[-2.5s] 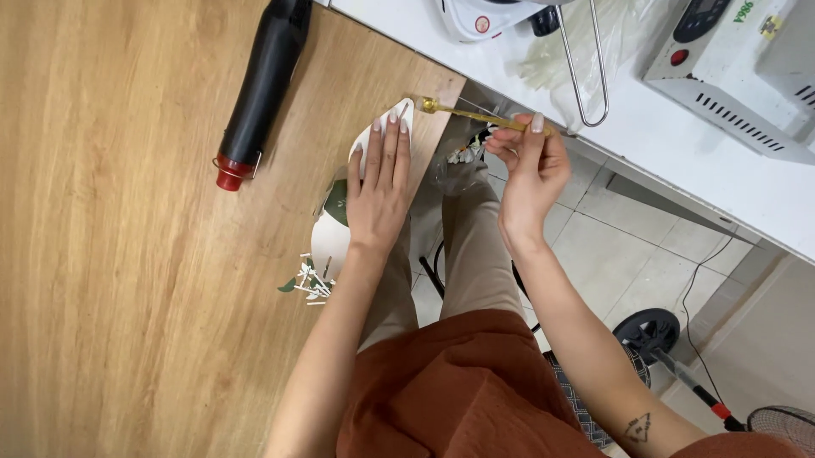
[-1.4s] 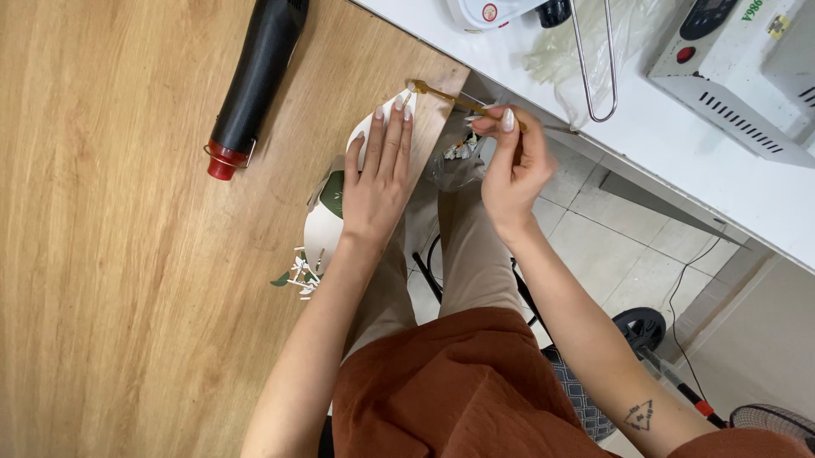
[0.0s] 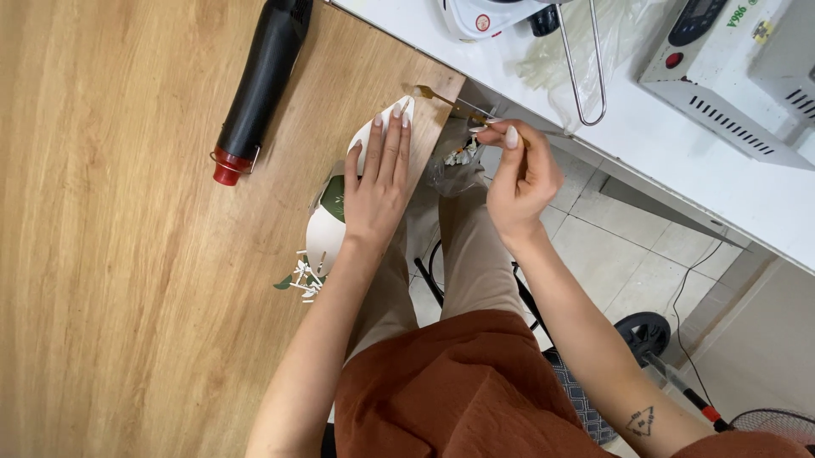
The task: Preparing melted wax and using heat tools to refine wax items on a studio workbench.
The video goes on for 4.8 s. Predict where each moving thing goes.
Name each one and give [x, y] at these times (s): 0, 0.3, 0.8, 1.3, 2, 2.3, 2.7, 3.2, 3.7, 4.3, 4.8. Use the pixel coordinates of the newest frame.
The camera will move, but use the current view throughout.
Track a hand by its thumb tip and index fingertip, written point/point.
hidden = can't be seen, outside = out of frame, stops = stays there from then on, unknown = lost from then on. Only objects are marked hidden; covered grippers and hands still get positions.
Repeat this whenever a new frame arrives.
gold long-handled spoon: [463, 108] [516, 110] outside outside outside outside stops
dark handheld mini fan: hidden outside outside outside outside outside outside outside [495, 114] [456, 87] [451, 90]
left hand: [395, 167]/[401, 121] [394, 161]/[399, 118] [397, 155]/[403, 109] [402, 156]/[412, 108] [402, 148]/[411, 102] [399, 156]/[414, 111] [396, 157]/[409, 109] [396, 152]/[404, 107] stops
right hand: [513, 132]/[504, 123] [594, 126]/[567, 119] outside outside outside outside outside outside [483, 169]/[523, 119] [455, 137]/[481, 82] [451, 140]/[476, 84]

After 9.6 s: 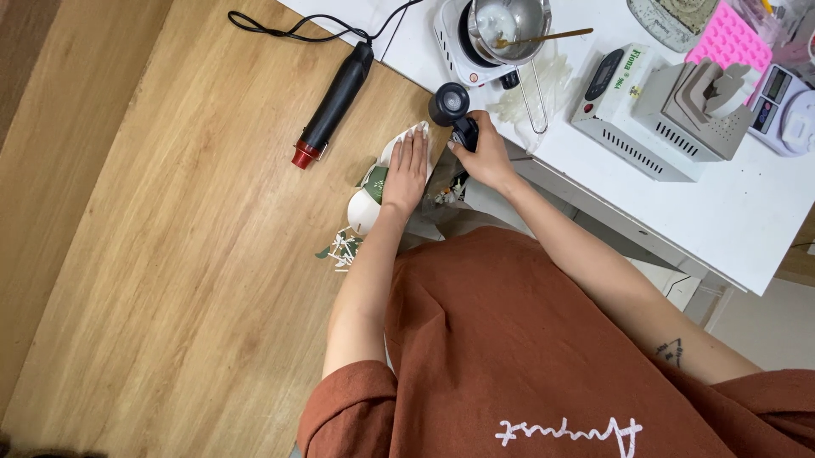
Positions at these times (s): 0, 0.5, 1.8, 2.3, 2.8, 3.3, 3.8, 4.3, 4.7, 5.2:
white and green leaf-patterned paper cutout: [377, 184] [377, 184] [377, 184] [377, 184] [377, 184] [377, 184] [377, 184] [354, 181] [345, 185] [312, 184]
dark handheld mini fan: [455, 113] [451, 120] [449, 122] [453, 122] [458, 121] [463, 121] [476, 120] [490, 125] [502, 121] [513, 117]
left hand: [418, 167]/[424, 134] [417, 167]/[425, 135] [413, 169]/[422, 138] [413, 170]/[423, 138] [412, 170]/[422, 138] [413, 169]/[420, 136] [464, 181]/[449, 151] [399, 143]/[359, 126] [380, 136]/[347, 117] [370, 136]/[358, 129]
right hand: [451, 144]/[468, 117] [450, 150]/[467, 120] [447, 151]/[465, 123] [450, 151]/[469, 124] [453, 152]/[473, 126] [456, 151]/[477, 126] [469, 150]/[485, 125] [485, 154]/[498, 127] [498, 152]/[508, 124] [508, 150]/[516, 121]

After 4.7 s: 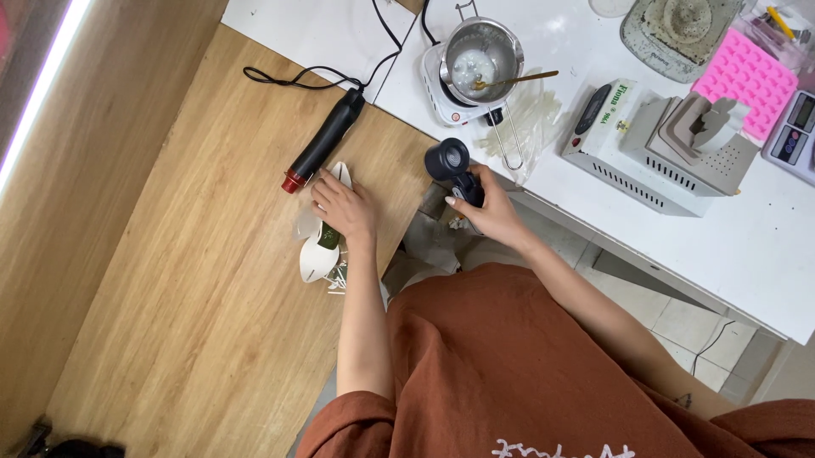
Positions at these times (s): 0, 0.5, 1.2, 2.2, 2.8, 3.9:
white and green leaf-patterned paper cutout: [326, 229] [291, 232] [405, 199] [501, 224] [497, 220] [506, 202]
dark handheld mini fan: [455, 169] [461, 167] [500, 152] [613, 167] [608, 171] [661, 160]
left hand: [353, 184]/[318, 171] [336, 188]/[325, 182] [382, 187]/[393, 179] [515, 209]/[513, 200] [523, 210]/[519, 203] [565, 213]/[563, 197]
right hand: [450, 200]/[464, 171] [454, 200]/[468, 169] [484, 192]/[500, 161] [549, 194]/[560, 183] [546, 197]/[556, 191] [592, 198]/[608, 179]

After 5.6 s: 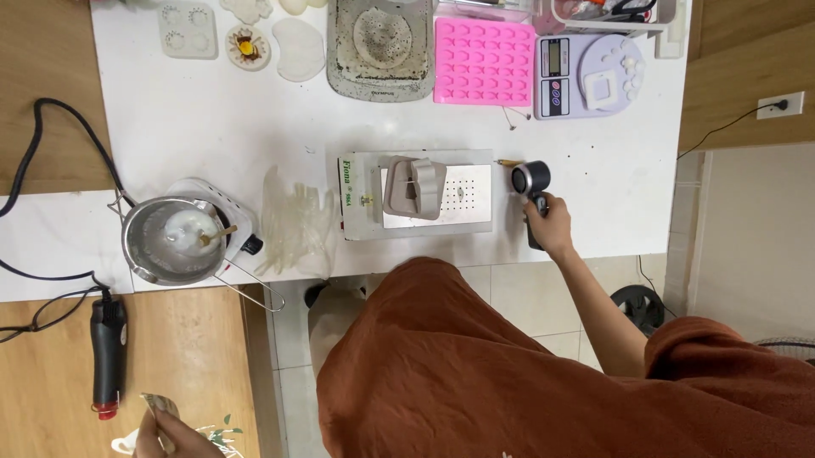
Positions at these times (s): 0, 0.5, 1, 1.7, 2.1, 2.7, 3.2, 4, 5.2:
gold long-handled spoon: [219, 235] [219, 235] [219, 235] [219, 235] [219, 235] [219, 235] [219, 235] [219, 235] [183, 250]
white and green leaf-patterned paper cutout: [150, 422] [150, 409] [150, 411] [159, 420] [158, 418] [154, 410] [156, 407] [206, 385] [181, 397]
dark handheld mini fan: [532, 191] [531, 184] [557, 151] [552, 150] [536, 151] [530, 149] [518, 142] [513, 186] [513, 186]
steel melting pot with wire handle: [176, 240] [176, 240] [176, 240] [176, 240] [176, 240] [176, 240] [176, 240] [176, 240] [165, 263]
left hand: [159, 415]/[155, 416] [168, 399]/[168, 401] [176, 398]/[176, 396] [179, 385]/[186, 388] [178, 380]/[187, 387] [180, 374]/[187, 377] [183, 369]/[187, 370] [250, 316]/[225, 313] [278, 282]/[296, 285]
right hand: [527, 201]/[530, 202] [522, 198]/[524, 196] [543, 171]/[546, 164] [538, 174]/[544, 165] [522, 177]/[529, 165] [514, 171]/[520, 163] [507, 168]/[520, 159] [420, 248]/[411, 230] [212, 242]/[207, 243]

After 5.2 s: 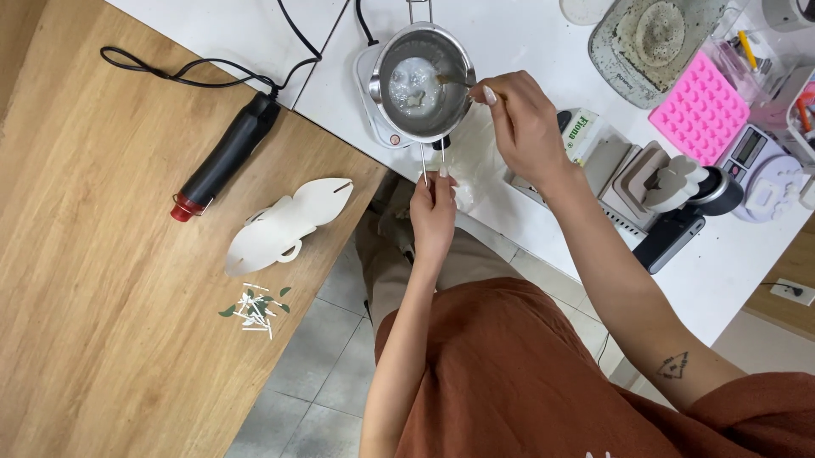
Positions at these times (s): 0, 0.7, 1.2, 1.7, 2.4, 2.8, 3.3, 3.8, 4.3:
gold long-handled spoon: [458, 83] [458, 96] [444, 96] [448, 76] [470, 85] [455, 80] [460, 91] [495, 116] [481, 116]
steel melting pot with wire handle: [423, 83] [431, 83] [434, 84] [436, 80] [440, 79] [436, 81] [437, 80] [439, 77] [445, 83]
right hand: [489, 94]/[479, 92] [499, 98]/[485, 97] [479, 62]/[469, 74] [465, 52]/[459, 61] [485, 78]/[482, 77] [489, 75]/[476, 74] [482, 112]/[472, 101] [514, 145]/[514, 117] [512, 150]/[509, 138]

